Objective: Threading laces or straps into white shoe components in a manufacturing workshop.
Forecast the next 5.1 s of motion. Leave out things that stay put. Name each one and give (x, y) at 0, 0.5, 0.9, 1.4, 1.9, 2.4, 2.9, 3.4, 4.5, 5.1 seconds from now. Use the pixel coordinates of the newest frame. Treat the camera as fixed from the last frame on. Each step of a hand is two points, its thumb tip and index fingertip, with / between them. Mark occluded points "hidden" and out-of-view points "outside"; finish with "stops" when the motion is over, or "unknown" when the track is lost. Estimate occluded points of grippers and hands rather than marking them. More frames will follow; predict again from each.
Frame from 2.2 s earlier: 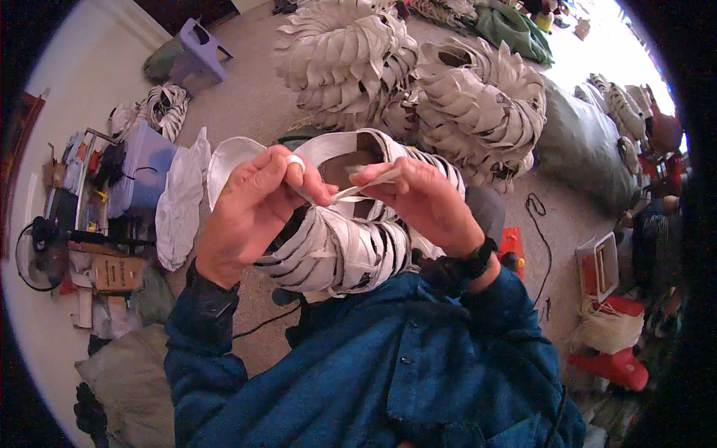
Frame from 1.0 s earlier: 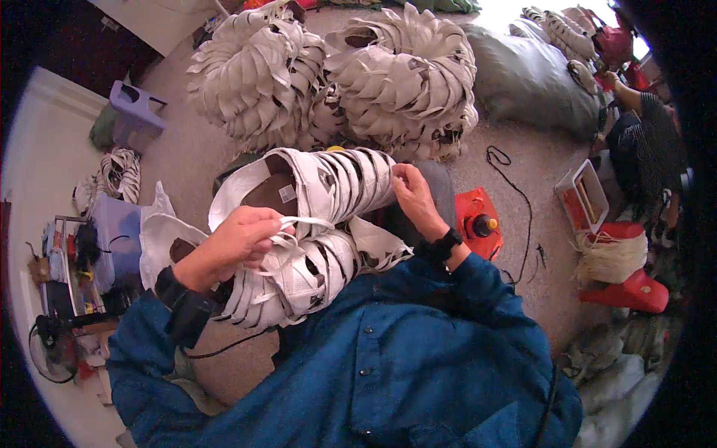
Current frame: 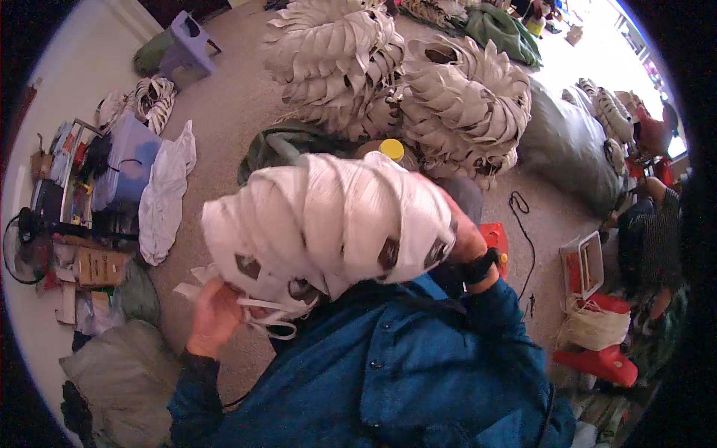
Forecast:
bundle of nested white shoe uppers: (330, 230) (299, 283) (306, 239) (191, 120) (423, 185) (368, 190) (360, 180) (373, 145) (374, 189) (389, 190)
left hand: (231, 292)/(245, 281) (168, 261)/(196, 244) (200, 201)/(217, 189) unknown
right hand: (416, 230)/(398, 178) (406, 248)/(366, 234) (401, 236)/(373, 242) (299, 209)/(303, 121) (429, 251)/(440, 230) (417, 206)/(410, 201) (408, 188)/(398, 167) (407, 110)/(410, 100) (421, 189)/(410, 180) (435, 175)/(423, 167)

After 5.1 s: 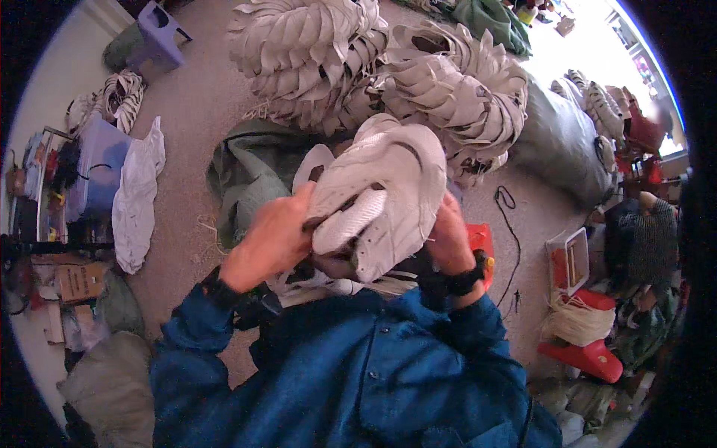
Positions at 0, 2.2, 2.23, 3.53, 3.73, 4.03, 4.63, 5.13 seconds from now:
bundle of nested white shoe uppers: (370, 202) (363, 206) (371, 205) (370, 197) (370, 197) (368, 198) (354, 208) (362, 207)
left hand: (313, 231)/(312, 195) (329, 238)/(310, 201) (330, 235)/(311, 197) (346, 227)/(375, 197) (347, 232)/(371, 209) (346, 237)/(366, 215) (325, 201)/(320, 169) (362, 219)/(336, 180)
right hand: (423, 190)/(409, 179) (570, 376)/(580, 364) (567, 363)/(576, 349) (373, 251)/(409, 205) (364, 264)/(394, 215) (383, 259)/(402, 214) (363, 239)/(386, 201) (384, 237)/(402, 211)

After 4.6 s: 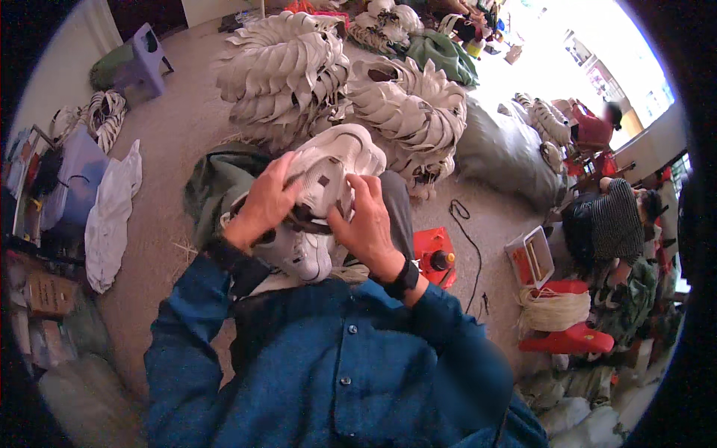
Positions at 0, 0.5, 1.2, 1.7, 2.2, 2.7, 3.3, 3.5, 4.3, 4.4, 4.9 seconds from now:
bundle of nested white shoe uppers: (325, 190) (331, 195) (337, 199) (329, 200) (329, 200) (329, 200) (328, 188) (331, 192) stops
flat white shoelace: hidden hidden (359, 263) (384, 267) (260, 152) (344, 250) (371, 214) (376, 252) (373, 256) stops
left hand: (302, 180)/(299, 155) (332, 201)/(310, 170) (316, 215)/(305, 181) (365, 286)/(374, 264) (179, 145)/(200, 140) (218, 261)/(216, 260) (369, 216)/(359, 199) (368, 227)/(363, 208) (368, 229)/(368, 214) (368, 229)/(368, 213) (361, 224)/(365, 210)
right hand: (334, 208)/(351, 176) (351, 213)/(364, 188) (369, 258)/(373, 257) (417, 248)/(412, 250) (445, 252)/(441, 258) (512, 219)/(509, 233) (388, 204)/(380, 202) (389, 202)/(383, 204) (375, 205)/(380, 204) (379, 207)/(383, 206) (372, 209)/(386, 215)

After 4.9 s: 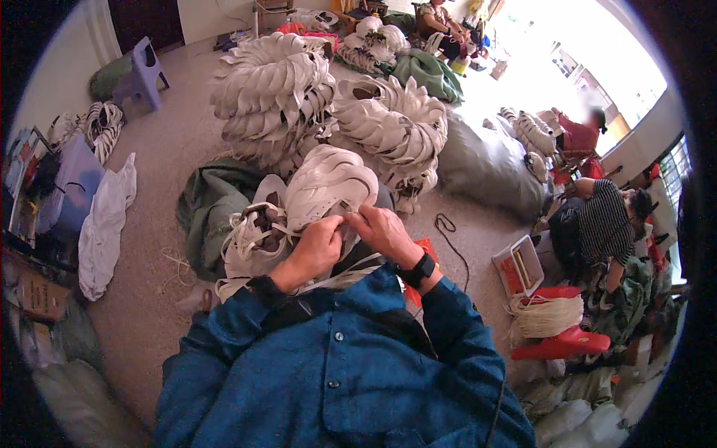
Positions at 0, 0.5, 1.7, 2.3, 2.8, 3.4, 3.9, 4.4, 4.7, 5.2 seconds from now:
bundle of nested white shoe uppers: (316, 202) (314, 202) (323, 204) (323, 204) (323, 204) (327, 201) (327, 210) stops
flat white shoelace: (356, 263) (352, 267) (369, 226) (387, 234) (368, 224) (350, 221) (344, 209) (340, 217) (343, 218) (353, 215)
left hand: (343, 229)/(347, 217) (342, 222)/(341, 217) (338, 239)/(343, 249) (351, 261)/(355, 270) (346, 229)/(345, 225) (342, 219)/(339, 215) (335, 178)/(332, 166) (341, 190)/(339, 174) (341, 186)/(355, 164) (328, 211)/(348, 194)
right hand: (354, 215)/(367, 222) (350, 225)/(361, 227) (379, 241)/(377, 230) (456, 203)/(439, 212) (361, 232)/(359, 229) (352, 222)/(348, 218) (362, 213)/(361, 216) (362, 198)/(358, 203) (357, 191)/(353, 198) (361, 201)/(354, 206)

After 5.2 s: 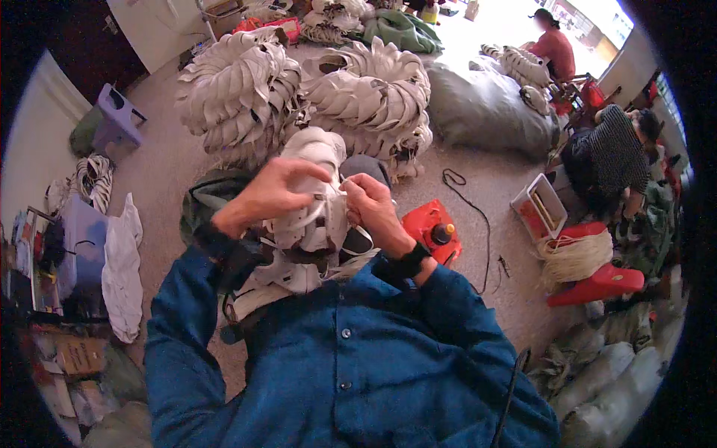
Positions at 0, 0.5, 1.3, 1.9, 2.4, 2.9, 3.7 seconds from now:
left hand: (310, 203)/(328, 179) (311, 200)/(321, 177) (316, 196)/(322, 180) (313, 186)/(324, 181) (319, 185)/(332, 179) (315, 222)/(322, 214) (286, 202)/(293, 198)
right hand: (346, 182)/(341, 189) (335, 192)/(330, 197) (333, 197)/(333, 198) (331, 196)/(331, 193) (327, 204)/(329, 198) (304, 166)/(306, 159) (373, 145)/(371, 141)

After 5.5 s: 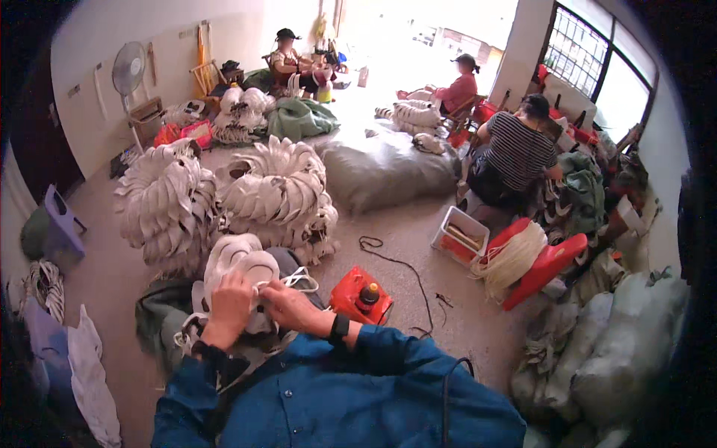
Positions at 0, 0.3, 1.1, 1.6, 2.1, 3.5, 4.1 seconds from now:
flat white shoelace: (289, 280) (288, 279) (267, 275) (252, 284) (256, 280) (271, 283) (263, 287)
left hand: (252, 291)/(248, 285) (240, 296)/(236, 282) (228, 279)/(225, 279) (224, 281)/(225, 278) (233, 282)/(233, 281) (233, 288)/(230, 286) (240, 286)/(238, 282)
right hand: (269, 305)/(262, 295) (260, 298)/(258, 289) (246, 284)/(243, 281) (240, 284)/(235, 277) (244, 287)/(248, 284) (257, 320)/(263, 318) (245, 294)/(253, 291)

